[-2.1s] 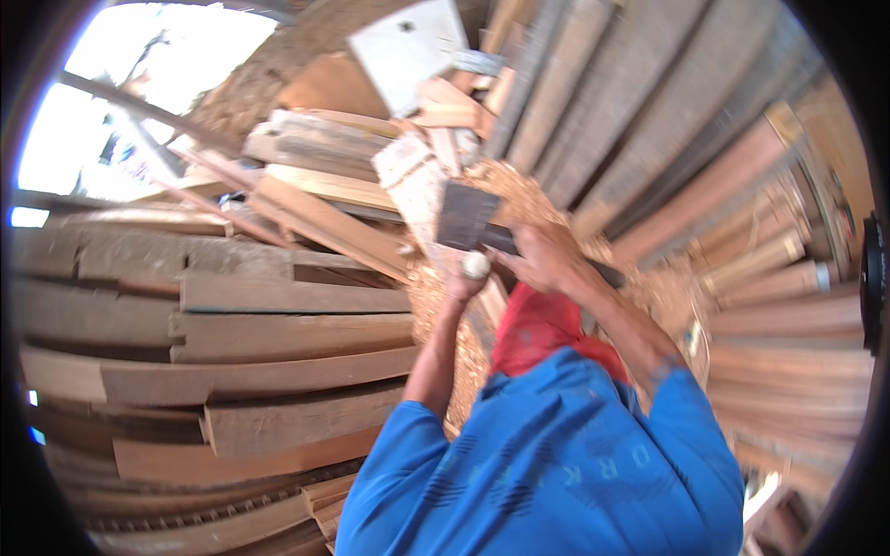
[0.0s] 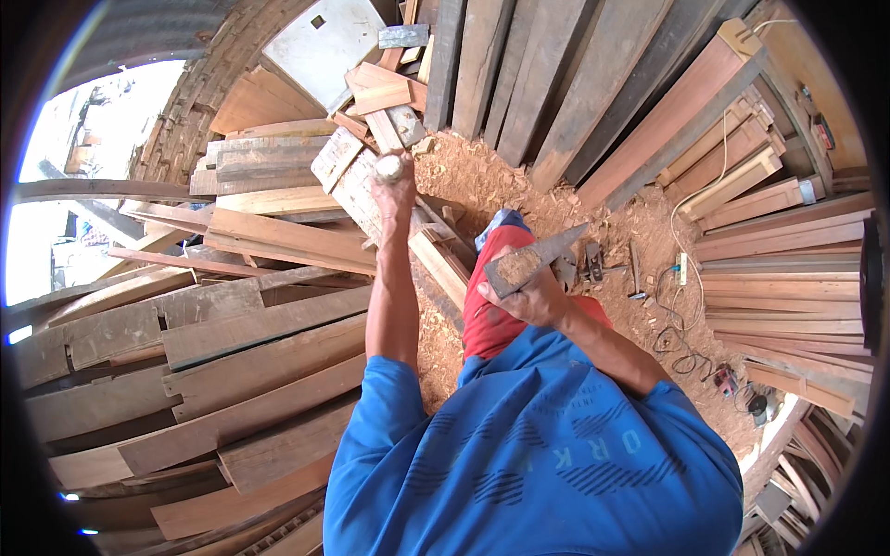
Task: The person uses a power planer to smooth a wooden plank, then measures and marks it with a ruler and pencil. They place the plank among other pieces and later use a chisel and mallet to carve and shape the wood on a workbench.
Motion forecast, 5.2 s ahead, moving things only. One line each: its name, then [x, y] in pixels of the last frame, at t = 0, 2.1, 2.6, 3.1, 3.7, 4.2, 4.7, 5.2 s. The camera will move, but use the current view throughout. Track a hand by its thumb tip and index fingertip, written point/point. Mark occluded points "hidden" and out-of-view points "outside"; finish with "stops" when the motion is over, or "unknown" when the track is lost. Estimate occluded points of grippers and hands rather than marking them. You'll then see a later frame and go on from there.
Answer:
hatchet with dark handle: [523, 270] [553, 238] [562, 224] [554, 226] [529, 237] [536, 245] [513, 269] [472, 244]
chisel with pale-topped handle: [389, 172] [541, 285] [569, 282] [567, 284] [536, 303] [529, 312] [515, 329] [491, 311]
light notched wooden workpiece: [444, 264] [432, 274] [456, 318] [463, 317] [451, 293] [453, 296] [447, 301] [447, 301]
left hand: [398, 161]/[395, 157] [457, 269]/[427, 279] [440, 288]/[414, 295] [460, 301]/[432, 324] [453, 300]/[437, 322] [444, 256]/[405, 264] [420, 295]/[397, 283] [501, 327]/[499, 320]
right hand: [480, 292]/[490, 288] [531, 260]/[520, 244] [549, 260]/[543, 252] [546, 260]/[540, 253] [518, 272]/[513, 264] [518, 277]/[516, 265] [497, 299]/[501, 286] [460, 274]/[467, 269]

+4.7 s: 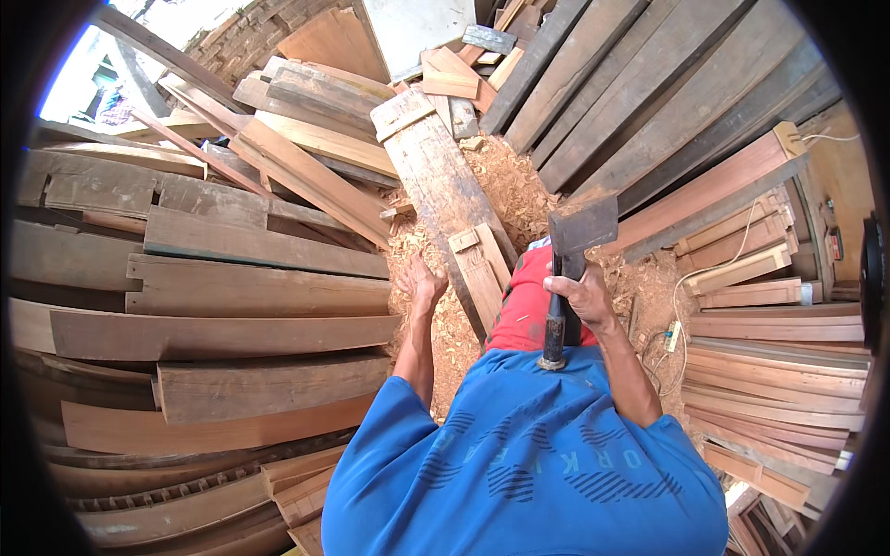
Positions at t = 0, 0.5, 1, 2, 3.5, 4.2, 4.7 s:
hatchet with dark handle: [573, 257] [547, 217] [543, 242] [491, 86] [735, 189] [625, 177] [529, 217]
chisel with pale-topped handle: [555, 317] [542, 289] [443, 214] [448, 211] [456, 233] [447, 226] [479, 232]
left hand: [441, 269]/[422, 250] [544, 310]/[550, 299] [466, 209]/[456, 207] [458, 184]/[451, 184] [476, 219]/[472, 215] [465, 211]/[463, 204] [491, 220]/[486, 212]
right hand: [550, 280]/[553, 272] [527, 241]/[529, 242] [519, 248]/[524, 250] [465, 116]/[478, 115] [639, 161]/[655, 153] [570, 201]/[586, 173] [525, 248]/[533, 227]

